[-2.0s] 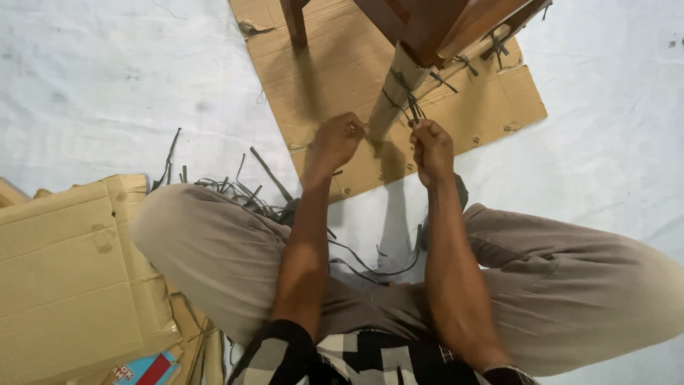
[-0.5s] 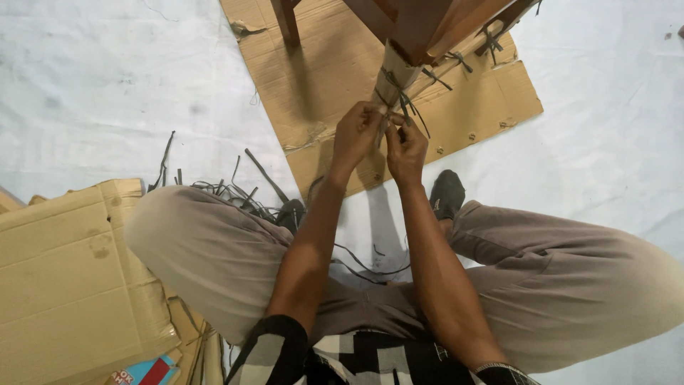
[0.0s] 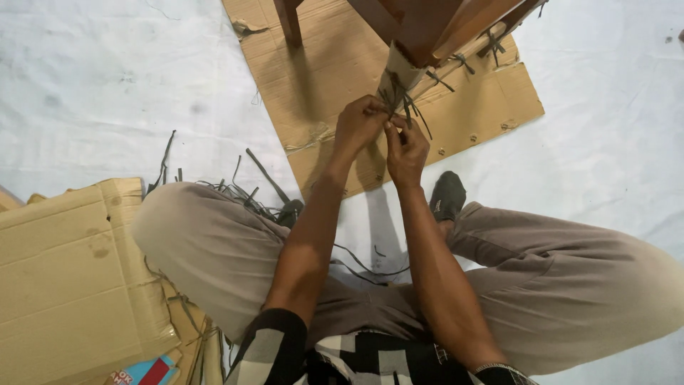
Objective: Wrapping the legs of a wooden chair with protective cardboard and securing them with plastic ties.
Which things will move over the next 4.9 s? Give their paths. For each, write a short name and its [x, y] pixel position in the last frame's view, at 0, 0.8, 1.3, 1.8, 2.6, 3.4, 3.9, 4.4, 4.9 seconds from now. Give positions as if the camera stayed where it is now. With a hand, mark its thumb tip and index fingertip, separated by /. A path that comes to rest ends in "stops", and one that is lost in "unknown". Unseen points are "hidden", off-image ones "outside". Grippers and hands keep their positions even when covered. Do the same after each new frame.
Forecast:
left hand: [388, 117]/[385, 110] [386, 115]/[389, 123] [389, 112]/[388, 121] [390, 113]/[387, 114] [386, 124]/[383, 124] [384, 115]/[383, 118] [377, 108]/[382, 111] stops
right hand: [390, 120]/[385, 121] [398, 115]/[395, 116] [397, 118]/[395, 114] [393, 120]/[392, 114] [390, 124]/[390, 119] [391, 121]/[395, 115] [406, 126]/[407, 128] [410, 129]/[412, 131] [416, 123]/[414, 132]

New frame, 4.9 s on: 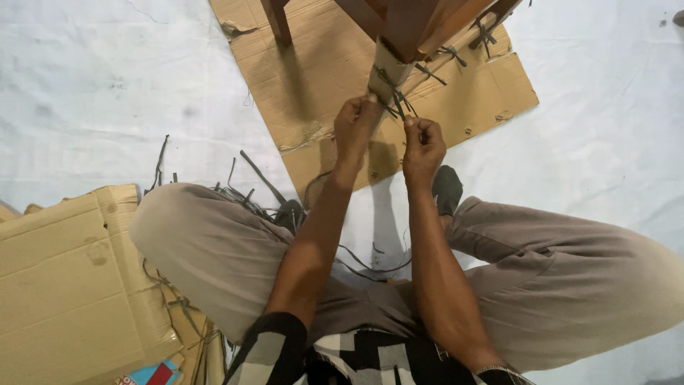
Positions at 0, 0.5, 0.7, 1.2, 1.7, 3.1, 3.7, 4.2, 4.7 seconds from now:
long wide dark plastic tie: [267, 183] [267, 183] [267, 183] [267, 183] [267, 183] [262, 177] [295, 160] stops
thin dark plastic tie: hidden hidden hidden hidden hidden hidden [241, 200] [278, 157] [333, 143]
left hand: [372, 101]/[373, 103] [385, 109]/[377, 110] [385, 111]/[377, 110] [358, 158]/[355, 157] [327, 179]/[326, 178] [301, 171]/[304, 162] [259, 197]/[251, 196] [270, 149]/[262, 143] [340, 146]/[335, 140]
right hand: [410, 119]/[409, 128] [439, 106]/[437, 105] [449, 104]/[465, 99] [420, 152]/[417, 158] [362, 188]/[359, 188] [332, 185]/[329, 190] [328, 183]/[328, 188] [330, 174]/[329, 180] [339, 153]/[342, 162]

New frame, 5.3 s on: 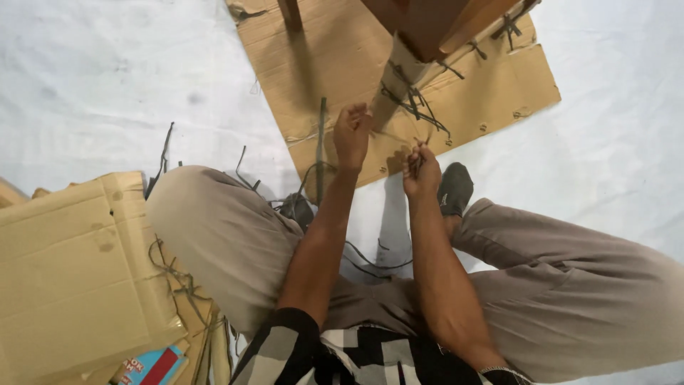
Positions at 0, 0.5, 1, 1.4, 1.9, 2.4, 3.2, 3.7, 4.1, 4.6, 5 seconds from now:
thin dark plastic tie: [393, 137] [430, 132] [417, 120] [397, 107] [395, 107] [390, 109] [390, 112] [388, 116] stops
left hand: [368, 115]/[364, 104] [422, 117]/[418, 123] [390, 112]/[384, 121] [387, 112]/[374, 102] [391, 111]/[389, 63] [391, 113]/[384, 82] [390, 117]/[377, 91] [384, 118]/[376, 91] [379, 122]/[373, 112] [381, 123]/[379, 120] [388, 132]/[384, 125]
right hand: [425, 143]/[422, 145] [417, 148]/[414, 146] [428, 127]/[432, 123] [408, 103]/[404, 91] [410, 101]/[407, 92] [409, 95]/[401, 100] [397, 120]/[398, 122] [393, 124]/[393, 123] [391, 123]/[391, 120] [391, 123]/[389, 123] [386, 131]/[384, 129]

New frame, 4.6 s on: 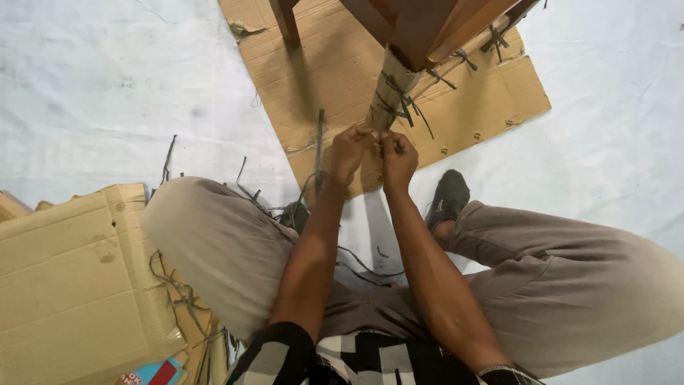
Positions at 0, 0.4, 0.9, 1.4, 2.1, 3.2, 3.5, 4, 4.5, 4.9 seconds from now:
left hand: [375, 135]/[373, 132] [383, 143]/[378, 137] [381, 143]/[381, 138] [373, 146]/[376, 139] [374, 135]/[373, 134] [380, 131]/[378, 126] [375, 137]/[376, 127] [366, 130]/[367, 128] [361, 129]/[361, 127] [359, 129]/[361, 127]
right hand: [384, 134]/[383, 134] [380, 142]/[378, 141] [392, 144]/[388, 144] [385, 129]/[386, 132] [381, 137]/[380, 134] [386, 133]/[384, 133] [385, 134]/[383, 131] [397, 132]/[399, 132] [401, 124]/[407, 127] [401, 122]/[407, 124]

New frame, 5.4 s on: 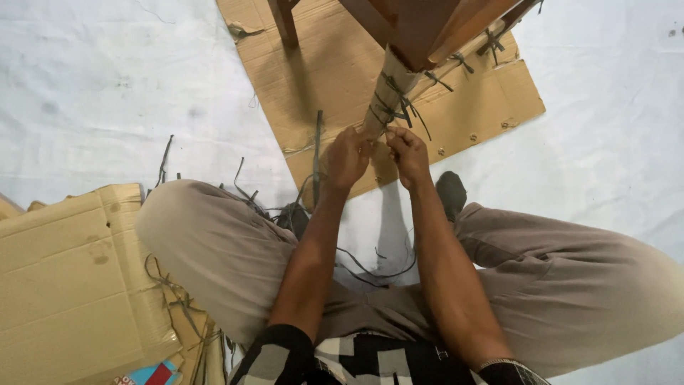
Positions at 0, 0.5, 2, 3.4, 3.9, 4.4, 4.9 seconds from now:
left hand: [368, 143]/[367, 146] [370, 144]/[378, 140] [375, 131]/[376, 131] [368, 130]/[372, 126] [371, 122]/[368, 126] [369, 134]/[366, 129] [354, 166]/[353, 161]
right hand: [387, 136]/[387, 131] [382, 135]/[382, 133] [383, 136]/[383, 131] [380, 138]/[383, 132] [388, 140]/[389, 140] [375, 150]/[378, 150] [368, 164]/[372, 163]

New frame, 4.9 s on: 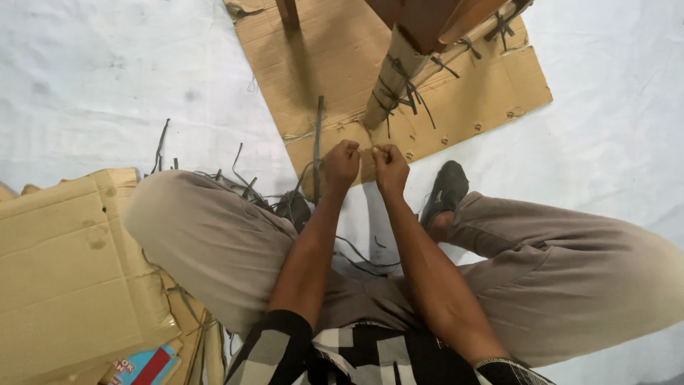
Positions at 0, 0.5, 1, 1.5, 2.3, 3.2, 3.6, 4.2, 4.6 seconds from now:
thin bent dark plastic tie: [234, 166] [234, 166] [234, 166] [237, 158] [301, 106] [425, 115] [396, 132] [396, 129] [383, 123]
left hand: [358, 152]/[358, 147] [332, 163]/[333, 159] [271, 162]/[270, 157] [262, 173]/[251, 167] [313, 115]/[307, 109] [373, 106]/[373, 104] [372, 137]/[369, 128] [365, 126]/[361, 129] [363, 125]/[358, 126]
right hand: [373, 149]/[377, 149] [360, 171]/[363, 172] [335, 167]/[336, 167] [329, 167]/[332, 166] [319, 131]/[316, 125] [430, 135]/[426, 138] [401, 131]/[398, 129] [405, 134]/[402, 135] [381, 140]/[377, 141]

